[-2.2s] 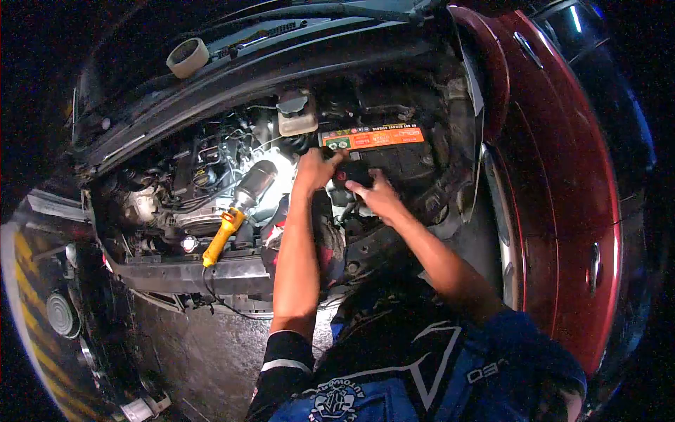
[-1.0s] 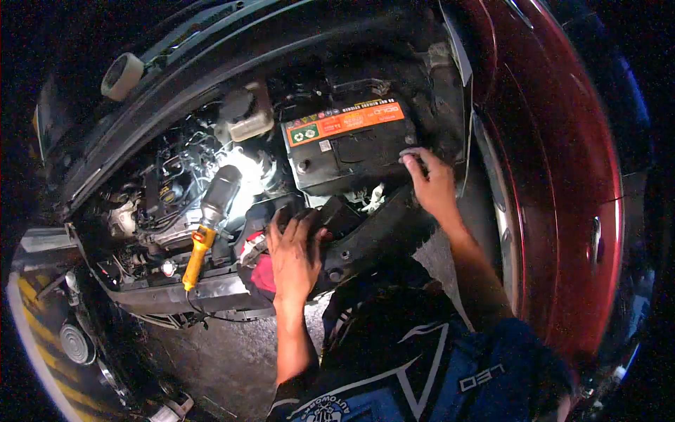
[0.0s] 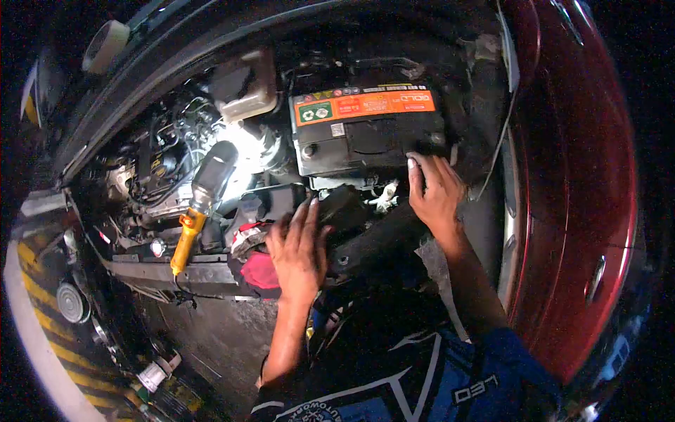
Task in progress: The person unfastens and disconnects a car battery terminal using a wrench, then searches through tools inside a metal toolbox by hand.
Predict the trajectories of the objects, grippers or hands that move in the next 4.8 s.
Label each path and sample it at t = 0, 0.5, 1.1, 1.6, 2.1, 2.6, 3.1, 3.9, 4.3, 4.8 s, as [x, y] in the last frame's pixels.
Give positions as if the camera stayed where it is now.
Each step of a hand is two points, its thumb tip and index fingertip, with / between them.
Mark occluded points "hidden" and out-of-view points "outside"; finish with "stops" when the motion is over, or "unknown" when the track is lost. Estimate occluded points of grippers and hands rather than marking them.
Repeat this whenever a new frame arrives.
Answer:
black battery terminal cover with red plus mark: [341, 211] [327, 168] [300, 164] [302, 164] [292, 163] [292, 163] [292, 163] [292, 163] [292, 163] hidden
left hand: [326, 230]/[315, 201] [282, 180]/[285, 154] [292, 151]/[279, 143] [286, 156]/[280, 139] [378, 213]/[372, 207] [394, 204]/[390, 203] [382, 200]/[384, 198] [367, 203]/[369, 188] [285, 260]/[283, 242] [332, 366]/[320, 364]
right hand: [413, 164]/[413, 157] [356, 186]/[369, 170] [318, 196]/[322, 182] [483, 180]/[481, 168] [466, 159]/[464, 141] [464, 158]/[464, 143] [464, 158]/[464, 144] [463, 158]/[459, 143] [459, 159]/[458, 147] [433, 156]/[440, 140]

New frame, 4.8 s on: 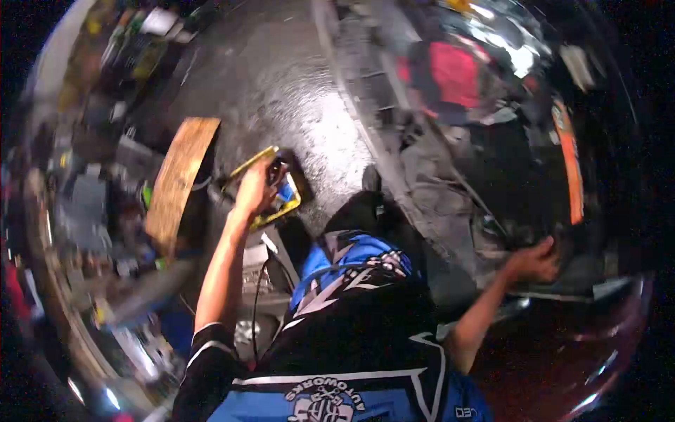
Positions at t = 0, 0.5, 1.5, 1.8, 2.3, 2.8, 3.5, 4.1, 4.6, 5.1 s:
left hand: [278, 174]/[275, 159] [271, 290]/[271, 290] [207, 311]/[215, 309] [291, 303]/[296, 305] [313, 302]/[317, 306] [313, 300]/[313, 305] [321, 291]/[323, 297] [313, 293]/[316, 297] [310, 294]/[314, 298] [317, 293]/[322, 297]
right hand: [550, 236]/[554, 242] [429, 230]/[446, 219] [223, 264]/[223, 255] [239, 270]/[242, 262] [276, 303]/[276, 296] [258, 305]/[261, 299] [253, 303]/[246, 295] [248, 300]/[241, 292] [236, 286]/[231, 279] [235, 290]/[231, 286]

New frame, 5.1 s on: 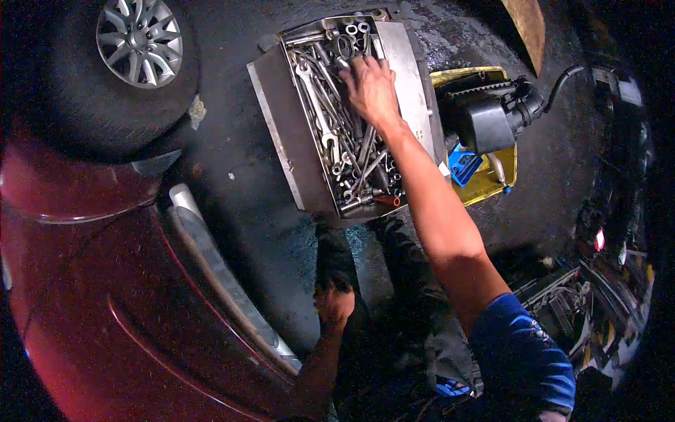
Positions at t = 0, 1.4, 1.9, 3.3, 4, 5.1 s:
yellow-handled ratchet wrench with extension: hidden hidden hidden hidden [473, 161] [488, 266]
large steel ring wrench: [346, 50] [370, 90] stops
right hand: [345, 76]/[357, 61] [369, 136]/[379, 142] [314, 85]/[320, 78] [383, 166]/[394, 155] [472, 167]/[472, 169] [499, 266]/[493, 268]

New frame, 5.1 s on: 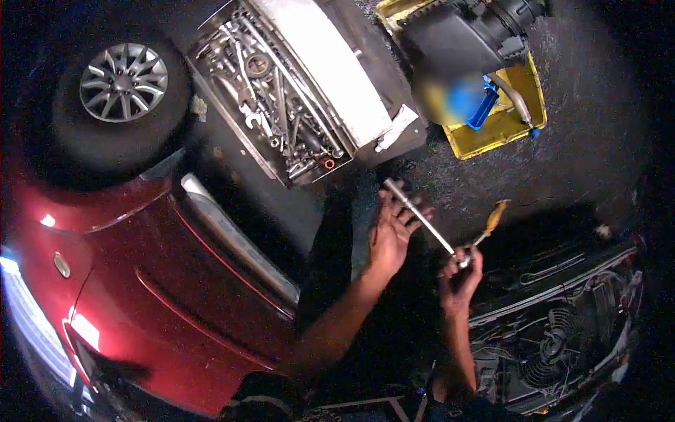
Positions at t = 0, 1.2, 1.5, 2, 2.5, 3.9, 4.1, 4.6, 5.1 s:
yellow-handled ratchet wrench with extension: [445, 245] [300, 269] [339, 260] [342, 260] [345, 256] stops
long steel extension bar: [301, 90] [301, 90] [301, 90] [297, 85] [229, 104] [234, 114] [227, 114] stops
left hand: [381, 198]/[394, 183] [224, 212]/[242, 212] [279, 185]/[274, 176] [320, 128]/[314, 128] [259, 145]/[249, 143] [237, 96]/[213, 90] [234, 118]/[215, 108] [243, 140]/[232, 132] [278, 163]/[277, 155]
right hand: [475, 245]/[466, 247] [304, 284]/[317, 290] [338, 274]/[337, 284] [342, 269]/[341, 279] [346, 266]/[342, 274] stops

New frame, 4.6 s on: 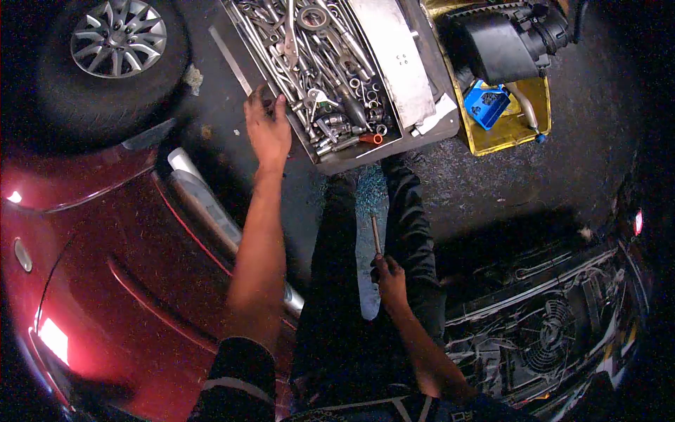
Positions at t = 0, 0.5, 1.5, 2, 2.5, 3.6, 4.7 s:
left hand: [280, 97]/[264, 88] [321, 130]/[317, 122] [332, 137]/[325, 125] [341, 134]/[339, 106] [360, 129]/[360, 105] [331, 146]/[333, 132] [357, 104]/[352, 75]

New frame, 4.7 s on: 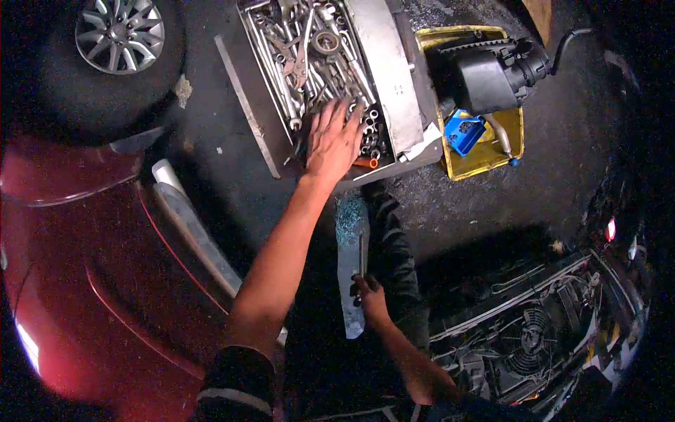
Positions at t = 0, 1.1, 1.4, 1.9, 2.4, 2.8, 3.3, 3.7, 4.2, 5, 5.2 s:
yellow-handled ratchet wrench with extension: [363, 264] [384, 255] [381, 257] [373, 259] [378, 257] [407, 252] [380, 249] [265, 266] [263, 286] [290, 252] [288, 248]
left hand: [363, 129]/[362, 101] [333, 117]/[368, 88] [340, 123]/[353, 97] [354, 153]/[352, 127] [358, 175]/[337, 145] [391, 133]/[371, 104] [381, 256]/[379, 257] [263, 256]/[269, 253] [278, 276]/[272, 267] [301, 269]/[296, 257] [300, 266]/[295, 254]
right hand: [356, 277]/[354, 280] [378, 269]/[373, 271] [375, 269]/[371, 272] [366, 270]/[363, 272] [371, 265]/[367, 268] [400, 257]/[395, 261] [371, 280]/[373, 260] [337, 271]/[331, 267] [283, 116]/[307, 98] [340, 59]/[354, 46] [285, 61]/[290, 30]

